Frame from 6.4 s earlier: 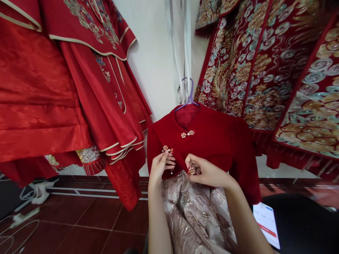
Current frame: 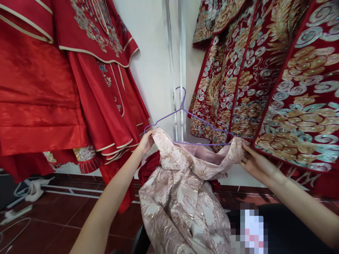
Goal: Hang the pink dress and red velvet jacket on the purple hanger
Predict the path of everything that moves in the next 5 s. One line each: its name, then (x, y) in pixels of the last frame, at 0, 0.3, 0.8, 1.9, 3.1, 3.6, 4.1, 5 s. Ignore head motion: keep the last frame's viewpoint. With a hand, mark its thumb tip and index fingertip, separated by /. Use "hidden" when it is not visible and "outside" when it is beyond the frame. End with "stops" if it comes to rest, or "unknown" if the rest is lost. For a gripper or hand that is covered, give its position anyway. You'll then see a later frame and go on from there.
left hand: (155, 131)/(157, 132) (156, 133)/(158, 133) (155, 135)/(157, 135) (143, 141)/(143, 143) (149, 155)/(149, 153) (150, 163)/(150, 161) (148, 154)/(145, 154) (149, 153)/(147, 153)
right hand: (241, 144)/(239, 143) (237, 136)/(236, 135) (224, 126)/(226, 125) (212, 121)/(208, 118) (237, 160)/(234, 154) unknown

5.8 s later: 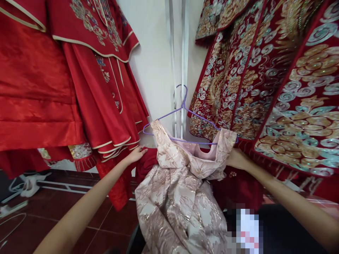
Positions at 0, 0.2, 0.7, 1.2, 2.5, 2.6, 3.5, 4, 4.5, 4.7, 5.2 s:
red velvet jacket: (148, 161) (148, 161) (231, 172) (194, 130) (197, 146) (194, 146) stops
left hand: (150, 150)/(146, 152) (151, 152)/(147, 150) (148, 154)/(143, 154) (141, 114)/(140, 114) (177, 141)/(179, 135) (175, 142)/(176, 137) (178, 144)/(177, 141) (180, 142)/(178, 141) (180, 142)/(179, 141) stops

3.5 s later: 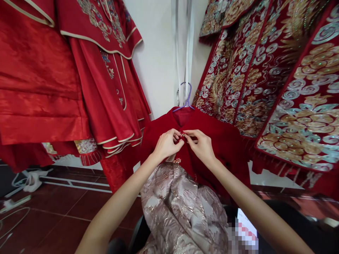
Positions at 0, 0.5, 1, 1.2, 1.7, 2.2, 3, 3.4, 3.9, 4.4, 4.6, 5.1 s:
left hand: (181, 140)/(181, 137) (184, 138)/(182, 137) (183, 138)/(182, 138) (182, 138)/(183, 138) (183, 140)/(184, 137) (176, 150)/(178, 148) (176, 151)/(178, 149) (176, 151)/(178, 149) (176, 152)/(178, 149) (176, 152)/(179, 150) (176, 152)/(179, 150) (170, 158)/(172, 159)
right hand: (188, 136)/(184, 132) (186, 137)/(185, 133) (185, 137)/(186, 132) (186, 137)/(186, 132) (187, 141)/(190, 129) (181, 167)/(180, 153) (179, 167)/(178, 156) (180, 167)/(178, 156) (180, 167)/(178, 157) (183, 163)/(185, 161) (185, 162)/(191, 159) (170, 155)/(171, 149)

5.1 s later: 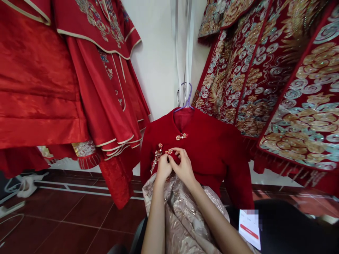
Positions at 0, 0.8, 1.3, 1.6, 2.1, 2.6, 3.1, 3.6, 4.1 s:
left hand: (171, 159)/(173, 160) (166, 152)/(161, 147) (165, 153)/(163, 148) (166, 153)/(165, 148) (167, 154)/(162, 147) (167, 152)/(163, 147) (165, 150)/(163, 146) (165, 153)/(163, 146) (160, 168)/(161, 166)
right hand: (172, 156)/(172, 150) (179, 158)/(175, 153) (173, 155)/(170, 148) (171, 153)/(168, 149) (172, 153)/(169, 148) (170, 150)/(165, 146) (169, 149)/(165, 146) (170, 148)/(166, 145) (184, 169)/(183, 164)

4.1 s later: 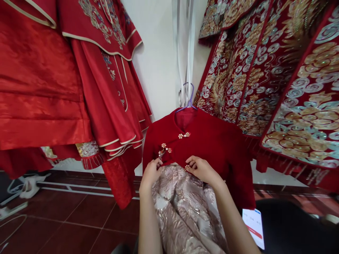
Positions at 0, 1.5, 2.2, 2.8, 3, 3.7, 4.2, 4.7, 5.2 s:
left hand: (163, 167)/(163, 166) (174, 169)/(172, 166) (173, 166)/(172, 165) (175, 170)/(173, 167) (175, 168)/(173, 166) (173, 167)/(172, 165) (173, 168)/(173, 165) (167, 160)/(166, 161) (173, 167)/(172, 167)
right hand: (187, 168)/(186, 164) (178, 166)/(178, 163) (178, 165)/(177, 162) (176, 165)/(175, 163) (176, 164)/(174, 161) (176, 165)/(172, 161) (176, 164)/(172, 162) (189, 153)/(186, 152) (178, 165)/(175, 163)

